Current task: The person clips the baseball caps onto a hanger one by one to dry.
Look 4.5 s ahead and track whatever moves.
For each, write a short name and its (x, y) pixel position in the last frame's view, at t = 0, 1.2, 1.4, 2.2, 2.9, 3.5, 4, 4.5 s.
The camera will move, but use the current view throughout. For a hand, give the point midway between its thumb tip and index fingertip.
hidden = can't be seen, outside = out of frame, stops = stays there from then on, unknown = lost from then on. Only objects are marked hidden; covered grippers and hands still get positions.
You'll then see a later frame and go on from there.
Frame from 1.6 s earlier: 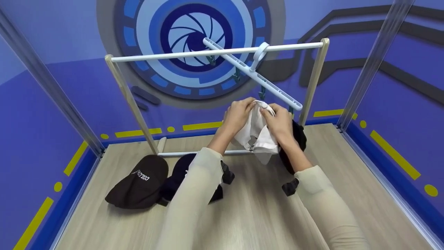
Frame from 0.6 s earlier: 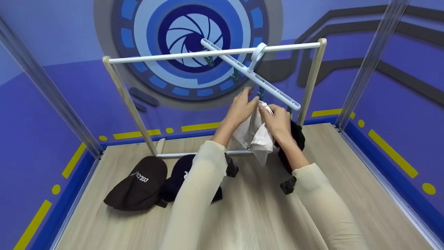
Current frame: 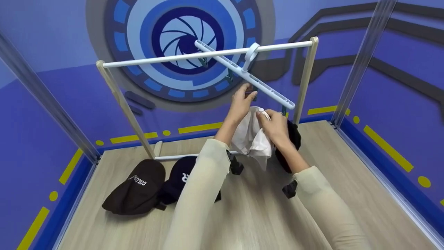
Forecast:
white baseball cap: (252, 135) (256, 130) (256, 130) (254, 131) (256, 128) (254, 128) stops
light blue clip hanger: (245, 74) (238, 78) (239, 79) (239, 80) (240, 79) (238, 79) (236, 79) (242, 76)
left hand: (258, 92) (254, 91) (254, 92) (254, 94) (257, 94) (254, 95) (252, 95) (241, 118)
right hand: (261, 119) (267, 116) (266, 115) (261, 115) (261, 111) (266, 118) (267, 122) (272, 126)

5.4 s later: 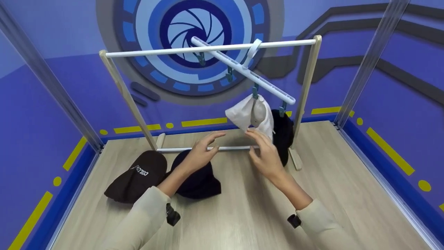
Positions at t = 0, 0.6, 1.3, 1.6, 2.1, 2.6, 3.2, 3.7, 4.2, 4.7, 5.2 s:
navy cap with white R: (197, 181) (197, 181) (197, 181) (197, 181) (192, 174) stops
left hand: (226, 141) (203, 161) (194, 172) (191, 174) (183, 178) (183, 187) (178, 186) stops
right hand: (251, 142) (237, 157) (227, 164) (220, 169) (209, 179) (198, 187) (191, 194) (190, 194) (191, 195) (192, 191) (194, 191)

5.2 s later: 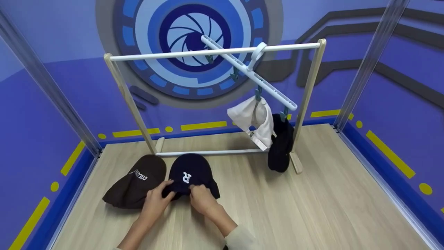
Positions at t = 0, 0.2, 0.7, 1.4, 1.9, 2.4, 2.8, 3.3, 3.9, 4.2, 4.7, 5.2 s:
navy cap with white R: (191, 176) (191, 176) (191, 176) (191, 176) (191, 176) (193, 176) (193, 174) (188, 172) (196, 169) (196, 175) (195, 176) (200, 175)
left hand: (177, 187) (176, 189) (175, 188) (176, 188) (175, 187) (177, 184) (179, 181) (180, 180) (184, 178) (184, 178) (183, 175) (188, 174)
right hand: (194, 196) (195, 196) (195, 195) (195, 195) (195, 194) (197, 189) (198, 187) (201, 180) (208, 168) (210, 167) (209, 170) (217, 162)

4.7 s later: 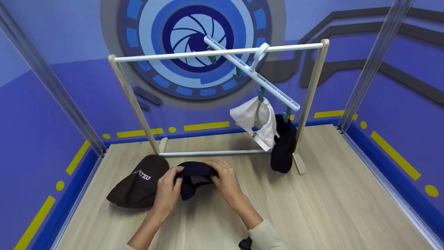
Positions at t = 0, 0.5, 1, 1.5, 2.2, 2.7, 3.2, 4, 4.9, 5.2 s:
navy cap with white R: (198, 176) (203, 175) (206, 176) (207, 179) (210, 176) (212, 174) (215, 173) (219, 168) (223, 164) (223, 163)
left hand: (186, 175) (190, 175) (196, 163) (196, 162) (200, 160) (203, 159) (206, 157) (212, 151) (216, 146) (216, 145)
right hand: (211, 170) (219, 163) (217, 164) (211, 166) (215, 161) (218, 159) (220, 158) (225, 152) (230, 147) (230, 146)

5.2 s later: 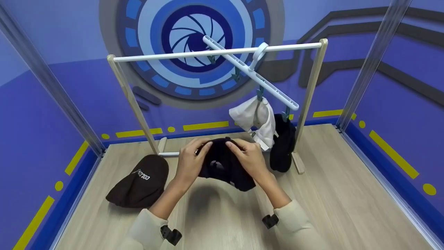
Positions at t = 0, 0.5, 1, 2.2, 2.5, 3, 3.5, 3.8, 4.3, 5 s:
navy cap with white R: (223, 162) (223, 162) (224, 161) (230, 152) (230, 148) (233, 143) (236, 137) (237, 135) (237, 132) (231, 127)
left hand: (216, 144) (215, 144) (217, 143) (224, 131) (225, 128) (228, 124) (231, 118) (231, 115) (229, 111) (229, 100)
right hand: (229, 145) (229, 144) (230, 144) (236, 135) (237, 131) (238, 127) (242, 120) (243, 119) (243, 115) (238, 106)

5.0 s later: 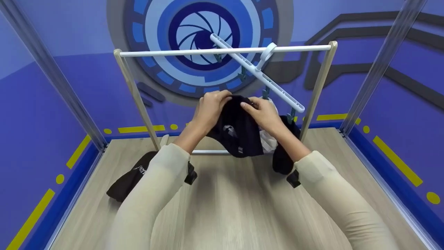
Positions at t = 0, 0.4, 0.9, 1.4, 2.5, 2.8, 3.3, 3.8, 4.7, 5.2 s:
navy cap with white R: (236, 126) (234, 123) (234, 119) (237, 120) (239, 129) (242, 130) (245, 128) (243, 125) (247, 126) (247, 124)
light blue clip hanger: (257, 72) (257, 72) (257, 72) (257, 72) (259, 79) stops
left hand: (234, 100) (236, 96) (239, 89) (239, 76) (246, 85) (247, 87) (247, 87) (247, 89) (246, 92) (243, 102)
right hand: (243, 106) (244, 100) (245, 96) (249, 100) (253, 112) (256, 114) (255, 108) (252, 104) (253, 107) (256, 113)

